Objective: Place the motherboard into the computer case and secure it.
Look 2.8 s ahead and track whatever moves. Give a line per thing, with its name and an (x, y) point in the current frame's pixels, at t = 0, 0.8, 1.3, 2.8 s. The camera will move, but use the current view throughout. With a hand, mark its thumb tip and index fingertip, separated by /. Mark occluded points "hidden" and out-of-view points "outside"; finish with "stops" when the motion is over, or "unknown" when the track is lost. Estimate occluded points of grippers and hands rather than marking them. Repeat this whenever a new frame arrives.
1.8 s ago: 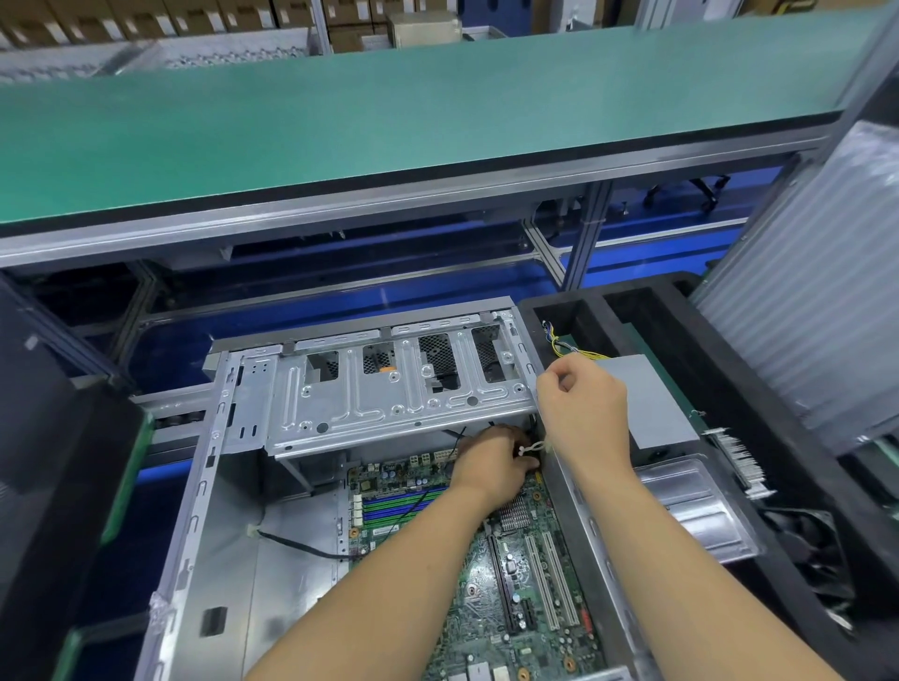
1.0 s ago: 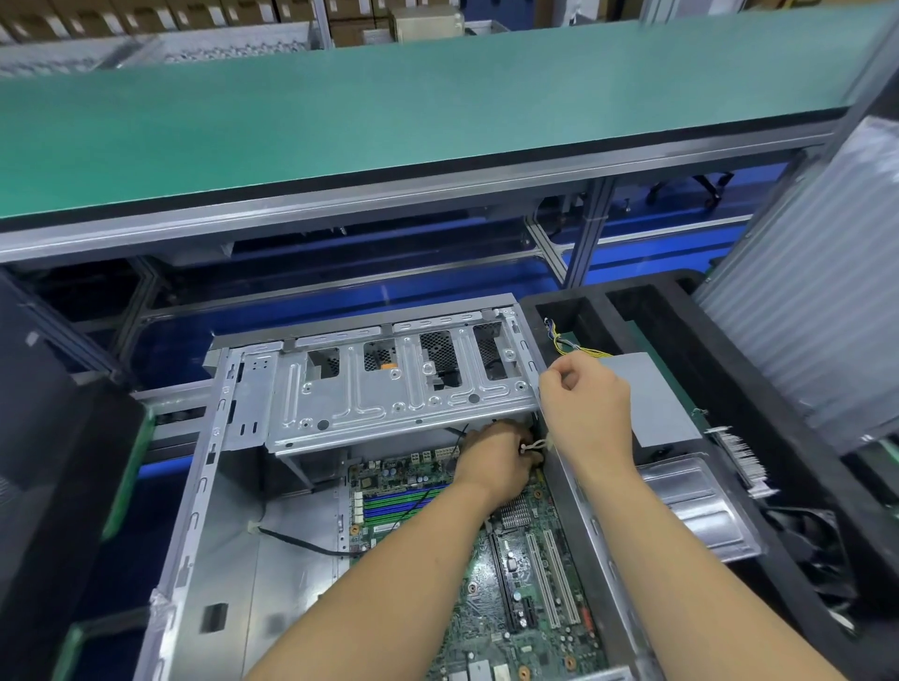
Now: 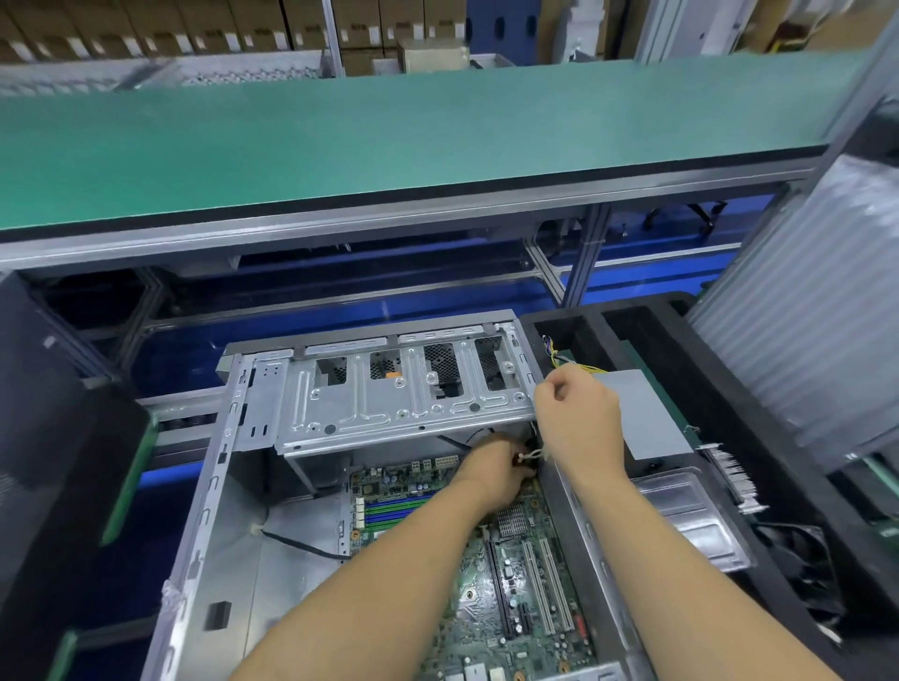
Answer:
black cable with orange connector: hidden (476, 435) (476, 435) (505, 429)
thin black cable with green connector: (452, 441) (427, 435) (430, 446) (438, 434)
left hand: (528, 469)/(526, 456) (398, 526)/(391, 512) (420, 489)/(424, 507) (348, 465)/(347, 492)
right hand: (549, 386)/(543, 398) (429, 473)/(439, 484) (423, 501)/(408, 483) (437, 448)/(450, 457)

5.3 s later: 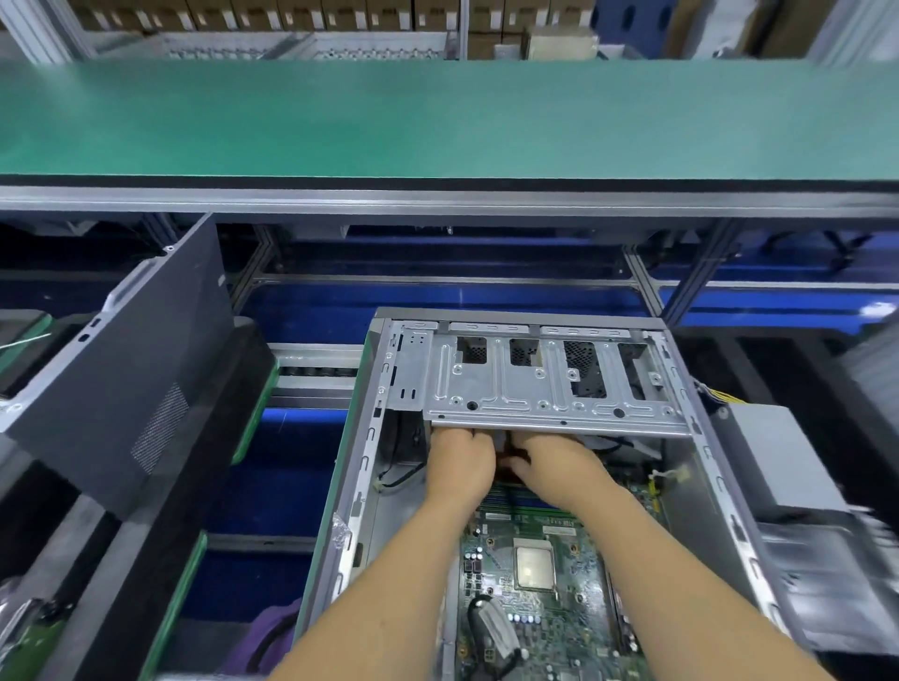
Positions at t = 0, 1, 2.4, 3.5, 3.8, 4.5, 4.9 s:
black cable with orange connector: (597, 449) (555, 446) (578, 463) (586, 480) (592, 462) stops
thin black cable with green connector: (501, 452) (545, 462) (524, 508) (537, 466) (530, 461) (505, 447) (471, 436)
black sleeved case cable: (405, 476) (405, 476) (405, 476) (405, 476) (405, 476) (389, 484) (388, 486)
left hand: (473, 443)/(482, 449) (547, 472)/(556, 451) (534, 522)/(551, 503) (538, 503)/(530, 490) (541, 494)/(529, 481) (440, 492)/(449, 486) (450, 475)/(446, 481)
right hand: (503, 461)/(510, 457) (548, 508)/(542, 468) (516, 452)/(516, 496) (595, 567)/(605, 590) (535, 535)/(529, 534) (504, 461)/(506, 460) (495, 445)/(493, 450)

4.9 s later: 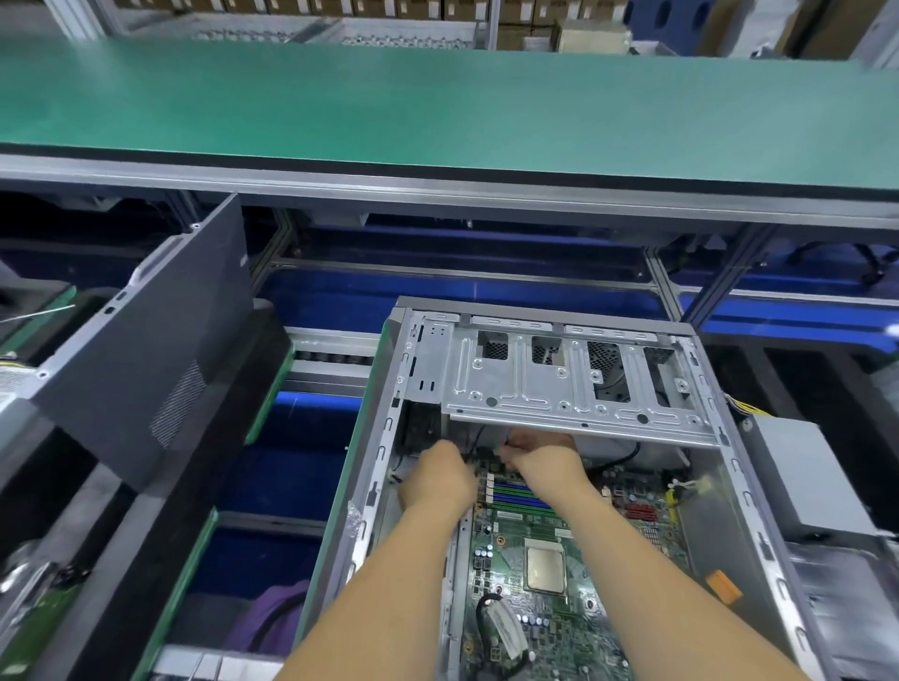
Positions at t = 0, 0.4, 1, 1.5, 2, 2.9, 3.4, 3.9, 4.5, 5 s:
black cable with orange connector: (611, 466) (611, 466) (611, 466) (611, 466) (611, 466) (611, 466) (611, 466) (638, 480) (604, 459) (555, 485)
thin black cable with green connector: (485, 433) (500, 443) (488, 440) (484, 438) (488, 437) (486, 438) (488, 437) (581, 452) stops
black sleeved case cable: (399, 477) (401, 481) (403, 481) (401, 482) (403, 482) (405, 484) (403, 480) (436, 484) stops
left hand: (461, 470)/(457, 475) (444, 457)/(451, 471) (443, 467)/(453, 471) (442, 464)/(449, 462) (446, 463)/(454, 468) (446, 462)/(455, 469) (472, 455)/(467, 466) (663, 495)/(680, 530) (677, 555)/(664, 542) (695, 628)/(670, 607)
right hand: (508, 443)/(506, 447) (509, 460)/(504, 461) (486, 458)/(485, 458) (488, 454)/(492, 458) (491, 453)/(488, 449) (496, 461)/(490, 462) (499, 463)/(510, 479) (640, 396)/(645, 435) (741, 446)/(748, 483) (741, 437)/(729, 455)

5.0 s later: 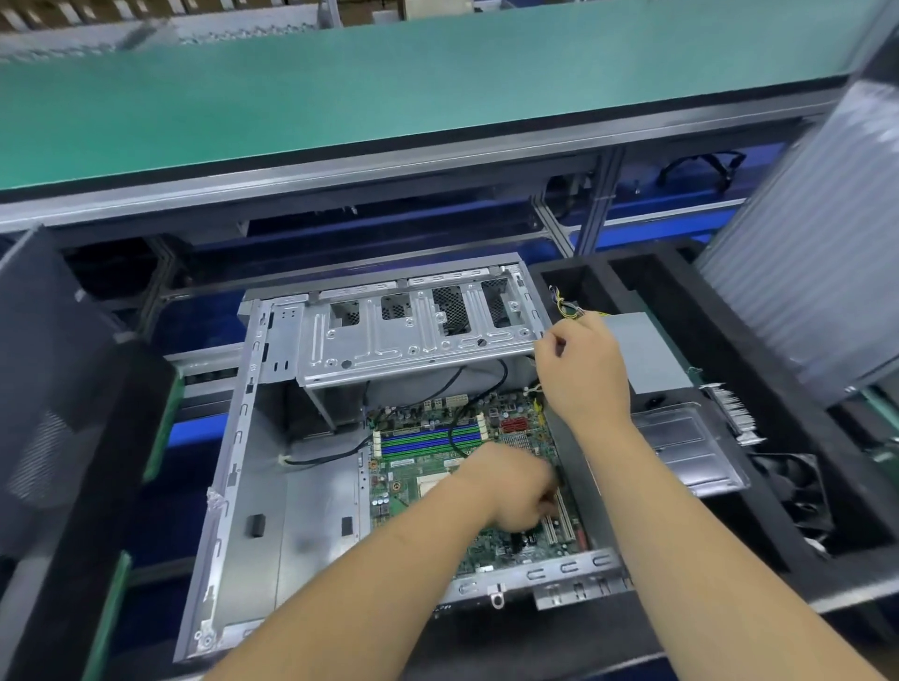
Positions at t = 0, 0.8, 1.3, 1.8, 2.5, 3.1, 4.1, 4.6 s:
black cable with orange connector: (452, 428) (459, 436) (462, 445) (467, 443) (467, 448) stops
left hand: (554, 502)/(539, 493) (568, 525)/(555, 526) (577, 532)/(569, 524) (578, 533)/(555, 534) (564, 530)/(566, 531) stops
right hand: (554, 336)/(551, 354) (572, 369)/(556, 366) (569, 344)/(552, 341) (558, 338)/(555, 343) stops

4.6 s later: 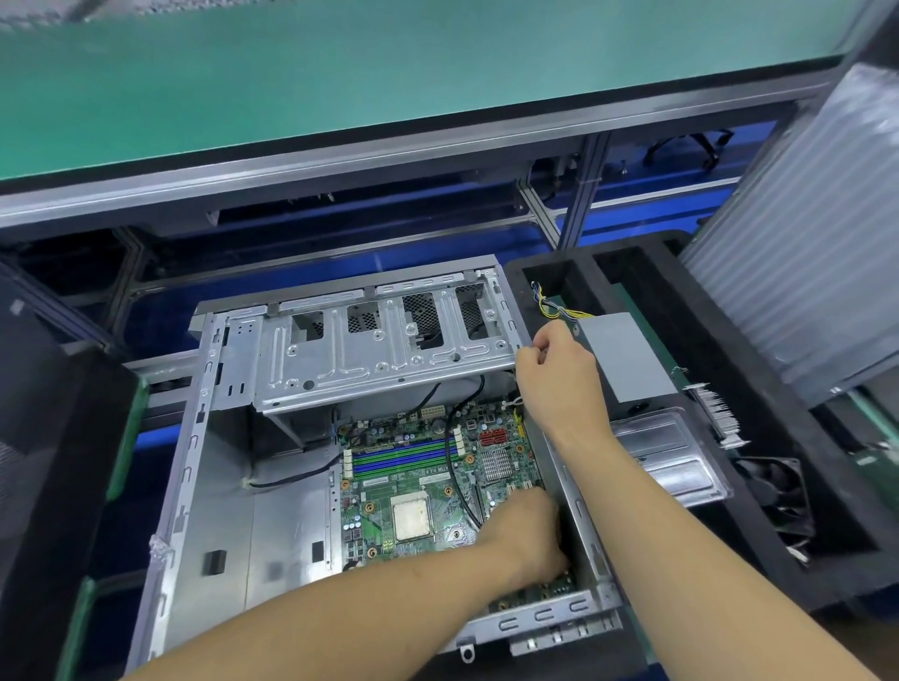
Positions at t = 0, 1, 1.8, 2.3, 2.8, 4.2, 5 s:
left hand: (542, 548)/(545, 548) (501, 520)/(515, 509) (530, 556)/(524, 547) (548, 548)/(540, 541) (553, 545)/(551, 534) (533, 516)/(522, 473) (516, 484)/(543, 482)

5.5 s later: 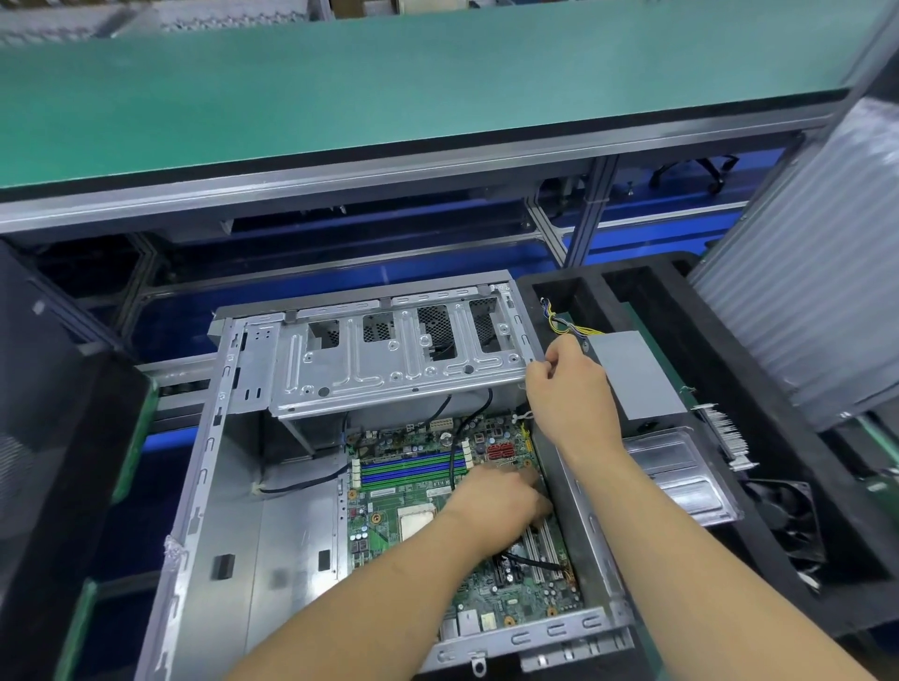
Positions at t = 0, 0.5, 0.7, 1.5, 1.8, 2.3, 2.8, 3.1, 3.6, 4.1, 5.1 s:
black cable with orange connector: (452, 466) (452, 459) (460, 504) (459, 444) (454, 482) (451, 436) (451, 432) (469, 410) stops
thin black cable with green connector: (434, 414) (434, 414) (434, 414) (434, 414) (434, 414) (434, 414) (434, 414) (395, 409) (380, 415) (363, 424) hidden
black sleeved case cable: (306, 483) (306, 483) (306, 483) (306, 483) (306, 483) (279, 490) (344, 467) (315, 455) (318, 456) (278, 483) (283, 479)
left hand: (528, 507)/(539, 505) (524, 496)/(551, 495) (441, 439)/(449, 439) (397, 487)/(394, 501) (382, 467)/(364, 494) (325, 461)/(326, 458) (310, 489)/(326, 475) (309, 454)/(314, 473) (320, 458)/(322, 477) (344, 452)/(345, 443) (387, 460)/(408, 438)
right hand: (543, 364)/(547, 370) (543, 363)/(547, 369) (546, 363)/(551, 372) (466, 497)/(460, 493) (354, 603)/(391, 590) (412, 463)/(440, 494) (423, 459)/(421, 467) (404, 429)/(409, 423) (392, 392)/(400, 382) (381, 390)/(386, 379) (406, 453)/(388, 441)

